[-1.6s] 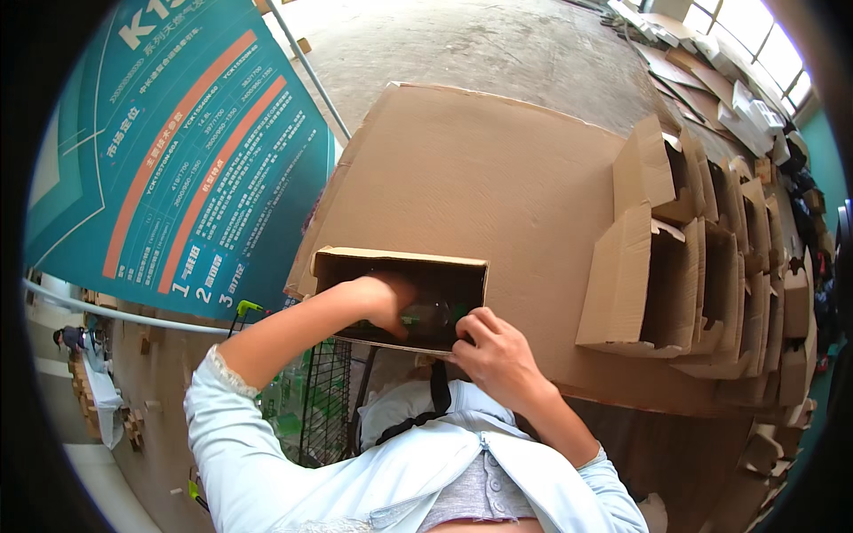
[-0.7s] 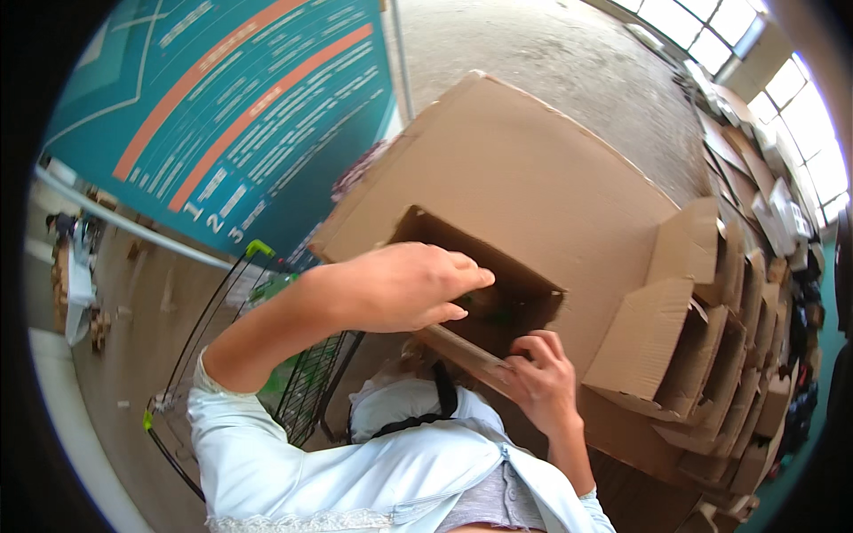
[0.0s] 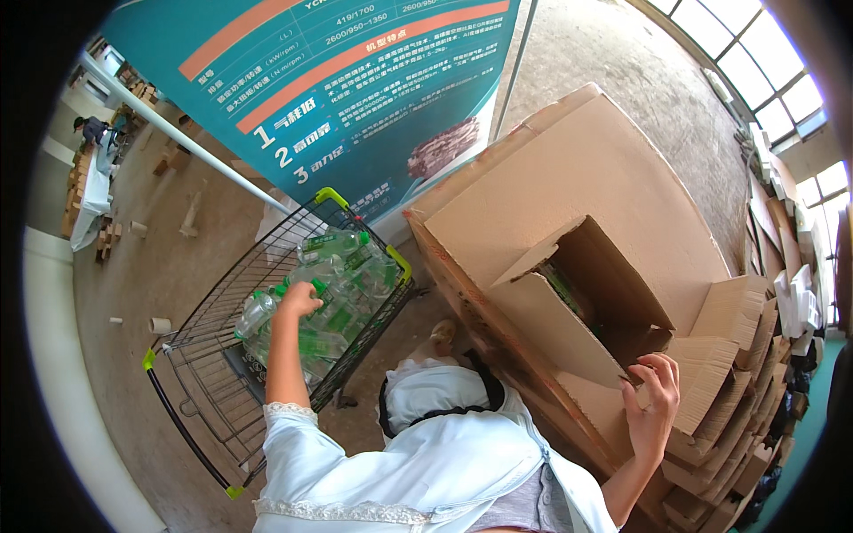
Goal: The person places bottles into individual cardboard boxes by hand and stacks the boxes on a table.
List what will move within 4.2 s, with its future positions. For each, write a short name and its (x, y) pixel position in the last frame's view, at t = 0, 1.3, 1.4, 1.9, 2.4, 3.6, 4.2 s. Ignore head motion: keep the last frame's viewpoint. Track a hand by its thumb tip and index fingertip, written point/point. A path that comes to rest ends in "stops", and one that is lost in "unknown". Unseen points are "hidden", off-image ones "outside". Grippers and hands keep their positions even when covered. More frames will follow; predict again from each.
brown cardboard box: (586, 304) (591, 307) (591, 307) (586, 309) (587, 305) (614, 318) (587, 310)
clear bottle with green cap: hidden (368, 278) (357, 269) (301, 189) (622, 332) (549, 321) (549, 321)
left hand: (320, 304)/(313, 292) (376, 294)/(366, 281) (363, 287)/(351, 273) (253, 185)/(266, 156) (594, 356)/(624, 311) (572, 303)/(581, 268) (513, 311)/(512, 297)
right hand: (626, 386)/(635, 373) (605, 400)/(624, 375) (604, 391)/(620, 366) (596, 380)/(607, 369) (590, 380)/(602, 378) (605, 390)/(642, 370) (593, 381)/(638, 365)

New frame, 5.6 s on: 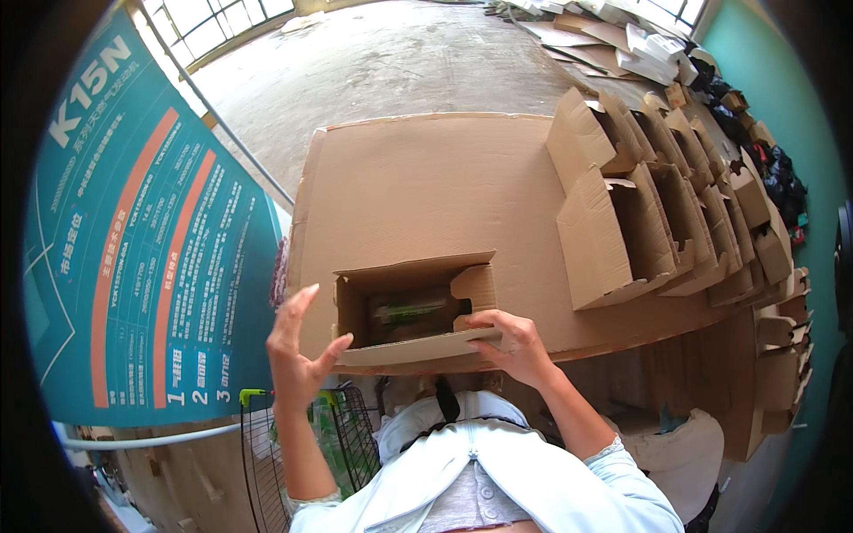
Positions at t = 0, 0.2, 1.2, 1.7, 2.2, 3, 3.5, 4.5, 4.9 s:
brown cardboard box: (416, 313) (415, 323) (414, 319) (402, 305) (366, 291) (321, 170) (315, 134) stops
brown cardboard box: (613, 240) (613, 240) (613, 240) (613, 240) (613, 240) (613, 240) (613, 240) (599, 235) (472, 250)
left hand: (359, 338)/(328, 295) (387, 375)/(368, 340) (380, 328)/(349, 285) (400, 371)/(379, 304) (406, 356)/(367, 308) (348, 191)/(317, 175) (323, 148)/(301, 131) (409, 360)/(396, 344) (374, 413)/(361, 404)
right hand: (473, 344)/(468, 320) (478, 351)/(472, 345) (459, 359)/(440, 294) (465, 317)/(432, 269) (414, 262)/(361, 242) (419, 308)/(411, 259) (518, 363)/(539, 317) (590, 279)/(595, 278) (523, 314)/(515, 301)

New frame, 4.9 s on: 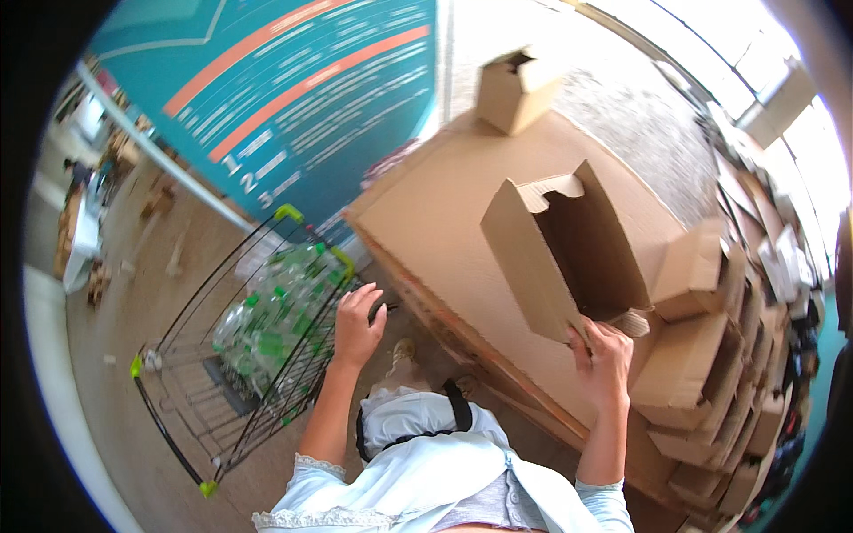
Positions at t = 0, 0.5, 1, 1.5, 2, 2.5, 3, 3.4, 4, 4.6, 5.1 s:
brown cardboard box: (566, 260) (507, 237) (509, 253) (496, 275) (503, 283) (504, 278) (514, 271) (511, 270) (519, 277) (512, 270) (511, 279)
clear bottle with green cap: hidden hidden (293, 348) (275, 217) (515, 293) (514, 292) (511, 276) stops
clear bottle with green cap: hidden hidden hidden hidden hidden hidden hidden (278, 295) (272, 315) (357, 147) (490, 302)
left hand: (378, 306)/(375, 291) (286, 346)/(287, 334) (291, 366)/(283, 340) (282, 236)/(270, 182) (484, 308)/(511, 269) (492, 279)/(495, 276) (345, 205)/(354, 184) (287, 308)/(280, 297) (277, 331)/(260, 309) (340, 179)/(370, 123) (463, 304)/(492, 282)
right hand: (566, 333)/(570, 318) (534, 300)/(538, 295) (542, 322)/(539, 313) (539, 354)/(532, 356) (527, 363)/(525, 364) (523, 361)/(524, 358) (548, 360)/(546, 347) (540, 342)/(540, 329) (542, 357)/(538, 341) (523, 350)/(521, 340) (526, 357)/(527, 353)

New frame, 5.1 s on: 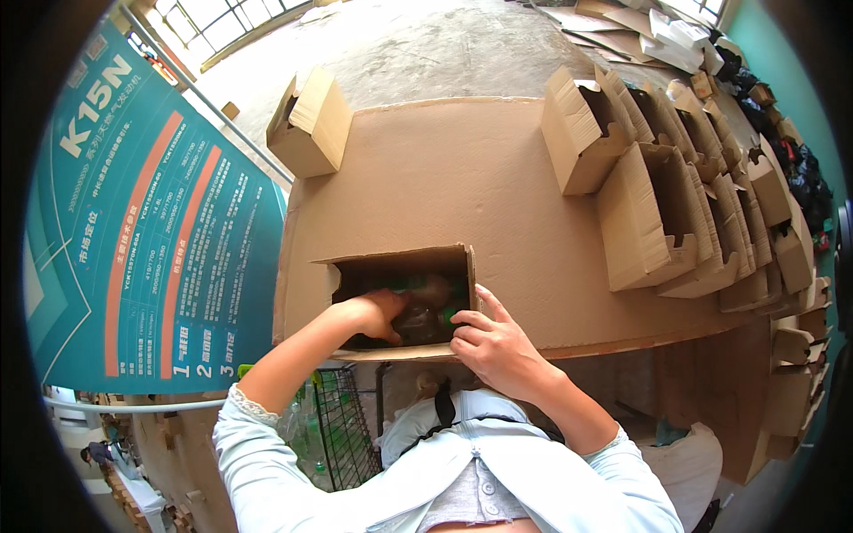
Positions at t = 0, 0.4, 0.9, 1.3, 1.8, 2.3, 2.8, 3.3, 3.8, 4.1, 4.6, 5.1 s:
brown cardboard box: (400, 302) (402, 291) (399, 295) (402, 301) (409, 292) (373, 276) (378, 205) (361, 113) stops
brown cardboard box: (582, 133) (582, 133) (582, 133) (582, 133) (582, 133) (582, 133) (582, 133) (582, 133) (582, 133) (582, 133) (541, 133) (389, 270)
left hand: (399, 341)/(409, 303) (368, 344)/(352, 297) (360, 311)/(312, 259) (374, 309)/(361, 251) (387, 333)/(384, 280) (391, 348)/(368, 293) (405, 259)/(379, 225) (381, 128)/(356, 114) (375, 138)/(352, 116) (398, 263)/(384, 224) (284, 381)/(275, 369) (310, 463)/(299, 458)
right hand: (466, 350)/(463, 347) (474, 341)/(481, 297) (450, 265)/(459, 206) (429, 320)/(436, 273) (454, 329)/(446, 281) (433, 267)/(391, 232) (436, 218)/(415, 177) (502, 336)/(498, 311) (496, 329)/(492, 306) (540, 200)/(559, 164) (530, 143)/(541, 141) (428, 319)/(435, 312)

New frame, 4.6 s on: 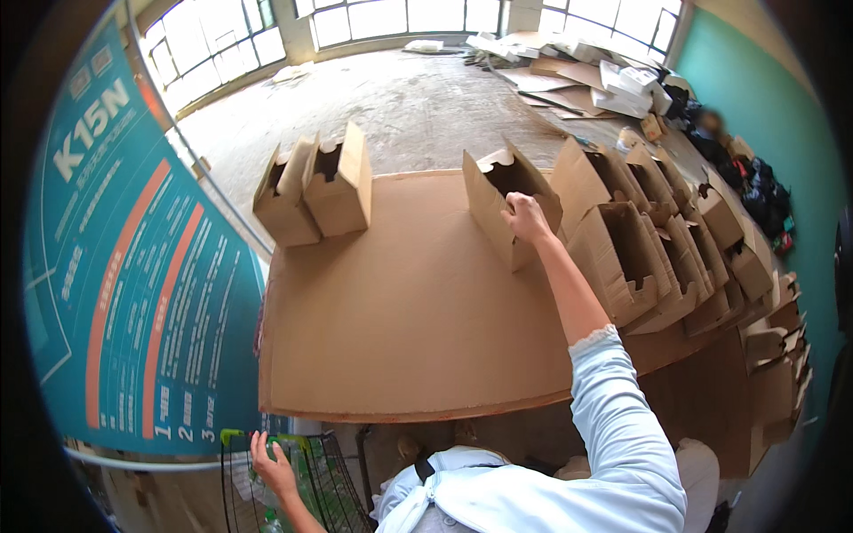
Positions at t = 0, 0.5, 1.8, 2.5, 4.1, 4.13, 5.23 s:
brown cardboard box: (510, 204) (381, 339) (379, 382) (390, 370) (383, 359) (385, 358) (377, 357)
clear bottle with green cap: hidden hidden (275, 514) (389, 365) (407, 349) stops
left hand: (274, 446)/(264, 434) (300, 528)/(287, 522) (285, 510)/(266, 513) (385, 399)/(377, 353) (334, 491)/(321, 485) (327, 488)/(313, 483) (244, 483)/(216, 485)
right hand: (501, 214)/(510, 211) (425, 380)/(431, 372) (443, 415)/(450, 405) (434, 409)/(440, 402) (445, 398)/(448, 397) (446, 399)/(449, 398) (441, 400)/(442, 399)

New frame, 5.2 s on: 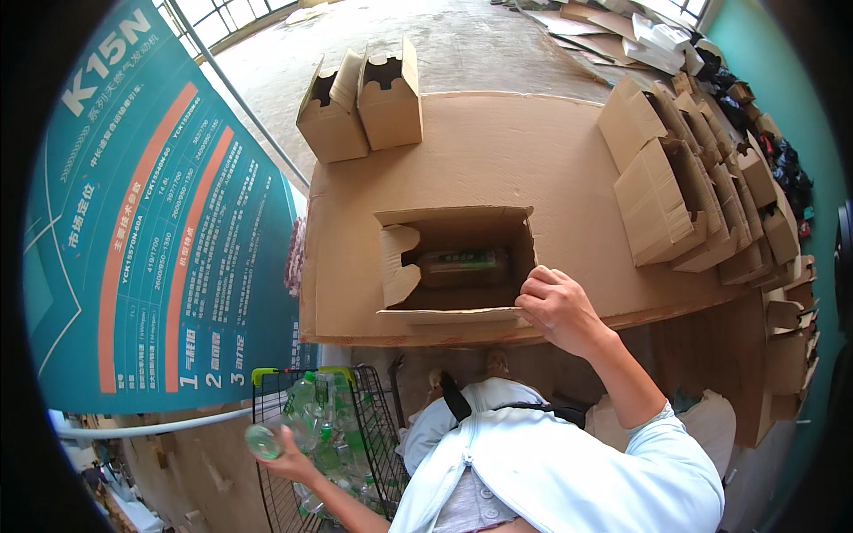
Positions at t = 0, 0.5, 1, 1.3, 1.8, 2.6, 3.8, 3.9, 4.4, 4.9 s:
brown cardboard box: (456, 264) (470, 264) (466, 272) (467, 273) (464, 272) (457, 269) (456, 253) (462, 245) (467, 134) (444, 90)
clear bottle with green cap: (271, 441) (488, 229) (479, 284) (479, 290) hidden hidden hidden hidden hidden hidden
left hand: (282, 429)/(250, 435) (489, 272)/(469, 200) (482, 297)/(482, 265) (429, 307)/(406, 273) (447, 253)/(439, 228) (430, 280)/(417, 236) (454, 331)/(449, 268) (473, 315)/(460, 260) (492, 162)/(462, 134) (466, 101)/(438, 83)
right hand: (523, 311)/(525, 310) (528, 312)/(530, 304) (520, 311)/(522, 302) (522, 304)/(528, 264) (522, 293)/(527, 252) (502, 261)/(517, 218) (507, 267)/(493, 215) (512, 248)/(495, 197) (530, 268)/(538, 219) (639, 308)/(662, 268)

